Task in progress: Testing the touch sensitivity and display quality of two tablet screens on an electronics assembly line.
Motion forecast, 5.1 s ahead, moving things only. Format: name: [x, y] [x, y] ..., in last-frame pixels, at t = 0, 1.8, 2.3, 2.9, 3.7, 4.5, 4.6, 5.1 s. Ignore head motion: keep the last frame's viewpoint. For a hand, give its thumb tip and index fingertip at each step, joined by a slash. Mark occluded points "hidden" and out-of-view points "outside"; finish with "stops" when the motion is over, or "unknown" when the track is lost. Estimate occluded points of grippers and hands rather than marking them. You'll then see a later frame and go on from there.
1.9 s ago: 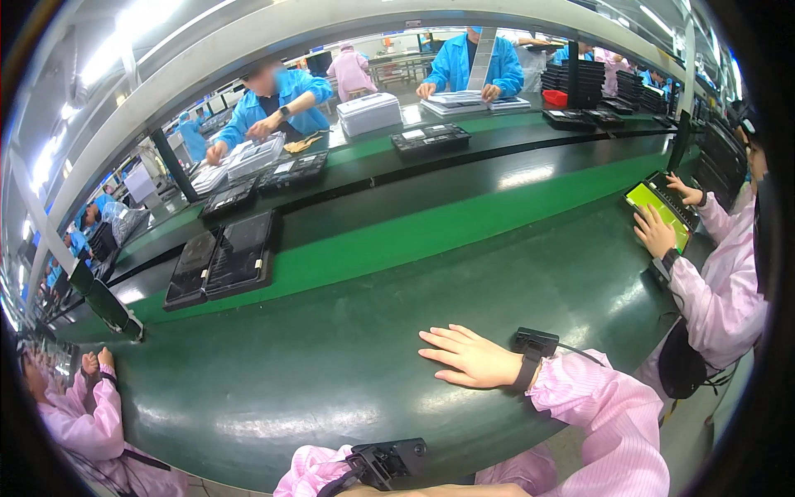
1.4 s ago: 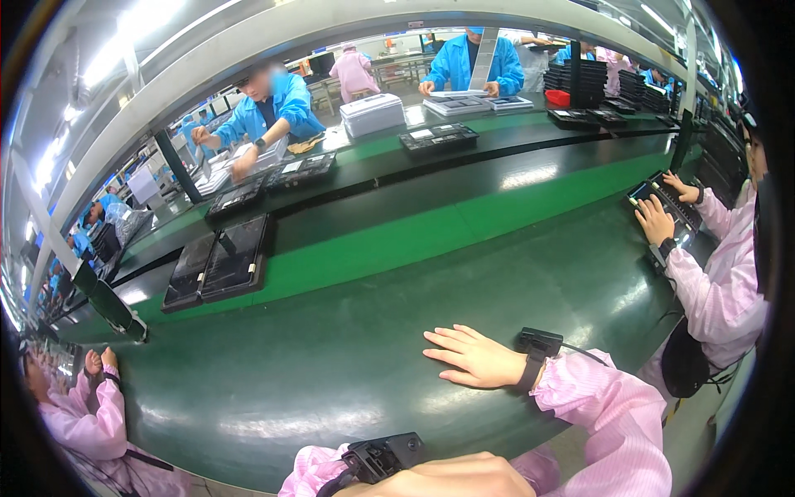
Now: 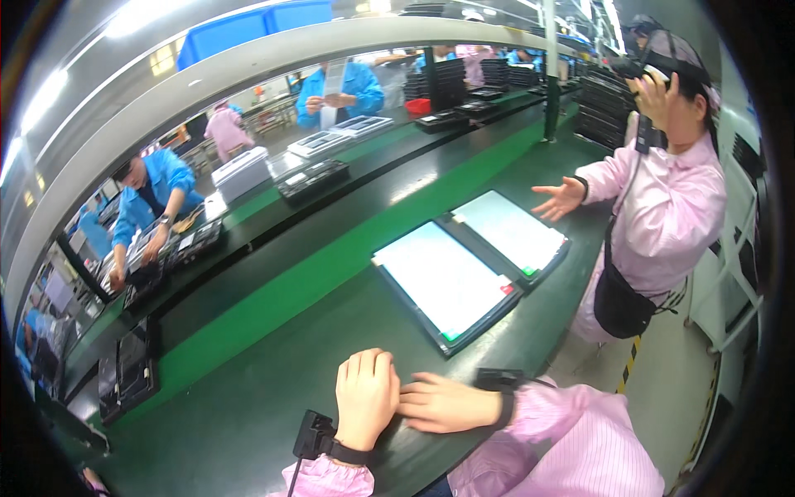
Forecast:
black tray holding two tablets: [475, 258] [475, 258] [475, 258] [475, 258] [475, 258] [475, 258] [475, 258] [333, 372]
left hand: [389, 369]/[388, 361] outside/[375, 449] outside/[403, 493] [364, 494]/[368, 476] [400, 496]/[405, 479] [245, 450]/[241, 442] [243, 440]/[239, 429] [244, 422]/[239, 406]
right hand: [409, 423]/[394, 406] outside outside outside outside [445, 285]/[444, 275] [441, 284]/[440, 276] [421, 288]/[413, 284]

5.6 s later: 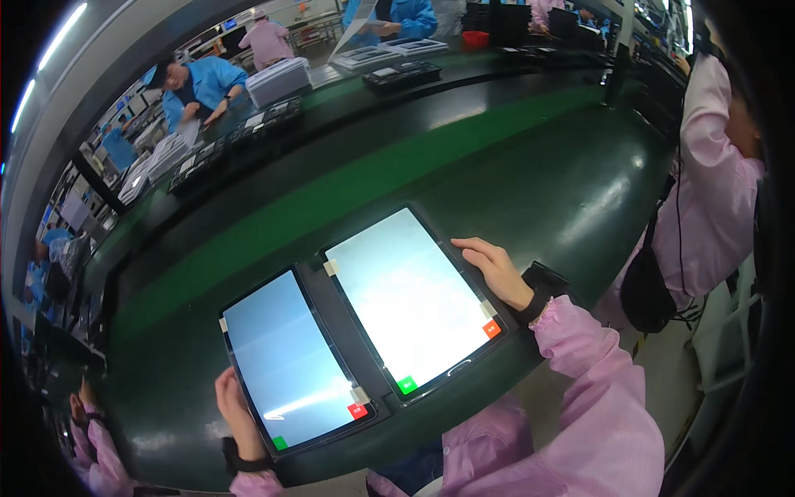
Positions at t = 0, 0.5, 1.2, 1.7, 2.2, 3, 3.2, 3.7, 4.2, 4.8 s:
black tray holding two tablets: [353, 329] [353, 340] [354, 345] stops
left hand: [226, 377]/[231, 365] [207, 312]/[218, 304] stops
right hand: [464, 253]/[453, 243] [470, 265]/[459, 254] [472, 386]/[468, 378] [471, 385]/[470, 379] [471, 385]/[468, 378] [468, 389]/[469, 378] [468, 388]/[470, 375] [480, 379]/[480, 376] [476, 384]/[468, 384] [496, 390]/[495, 381]

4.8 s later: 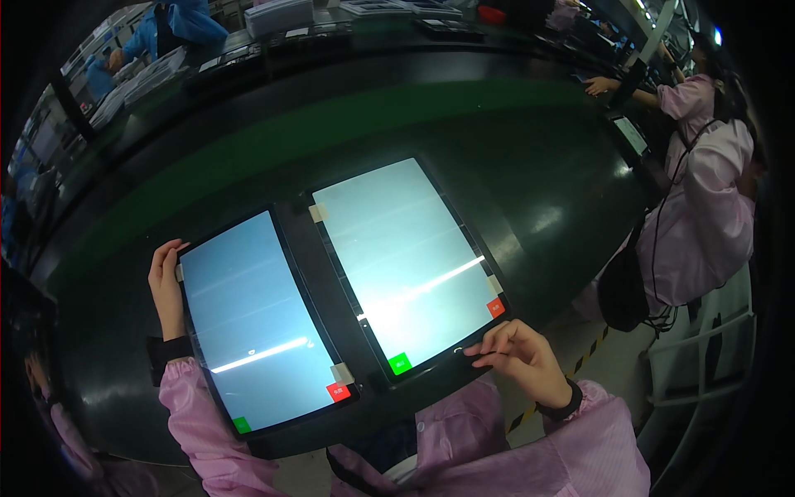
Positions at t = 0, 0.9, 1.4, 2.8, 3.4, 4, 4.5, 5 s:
black tray holding two tablets: [329, 297] [330, 297] [332, 295] [356, 289] [355, 288] [357, 288] [352, 299] [326, 293]
left hand: [170, 249]/[180, 242] [172, 249]/[181, 241] [172, 249]/[181, 241] [178, 242]/[189, 235] [174, 244]/[192, 239] [163, 245]/[181, 235] [162, 254]/[173, 247] [178, 343]/[178, 321]
right hand: [492, 361]/[495, 351] [480, 364]/[482, 351] [465, 347]/[460, 340] [350, 433]/[332, 422] [321, 369]/[319, 363] [320, 386]/[314, 376] [332, 436]/[297, 411] [438, 250]/[409, 224]

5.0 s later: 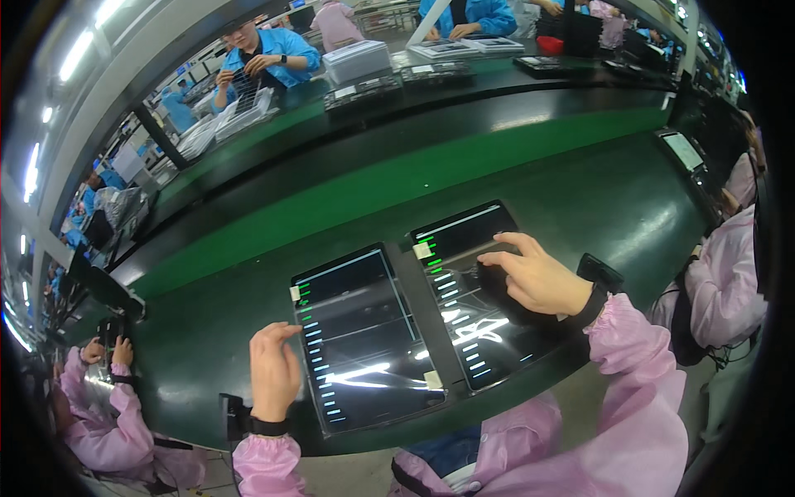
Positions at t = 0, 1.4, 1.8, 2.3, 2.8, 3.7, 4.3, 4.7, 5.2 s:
left hand: [286, 348]/[291, 330] [292, 314]/[294, 284] [304, 329]/[307, 301] [365, 384]/[371, 359] [393, 421]/[409, 390] [400, 426]/[417, 389] [276, 398]/[252, 371] [299, 402]/[277, 385] [297, 401]/[276, 384]
right hand: [515, 280]/[493, 259] [456, 259]/[430, 243] [472, 269]/[450, 254] [532, 310]/[511, 293] [557, 341]/[536, 316] [578, 352]/[552, 326] [523, 272]/[493, 249] [463, 258]/[436, 240] [496, 278]/[468, 261]

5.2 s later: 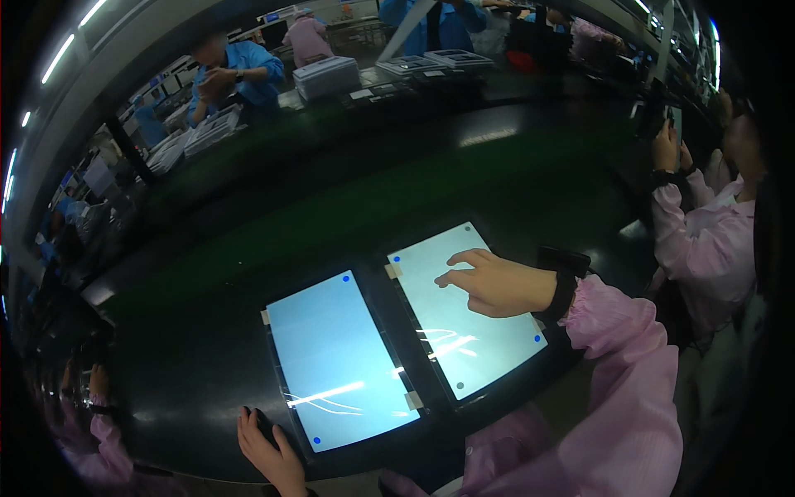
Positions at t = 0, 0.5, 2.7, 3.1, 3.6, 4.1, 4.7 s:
left hand: [278, 428]/[255, 411] [279, 428]/[258, 414] [317, 302]/[335, 277] [319, 310]/[337, 285] [311, 373]/[328, 344] [307, 443]/[317, 412] [293, 377]/[288, 372]
right hand: [472, 296]/[443, 282] [432, 279]/[405, 261] [487, 250]/[470, 231] [485, 255]/[469, 235] [494, 315]/[472, 298] [492, 386]/[469, 370] [530, 334]/[524, 328]

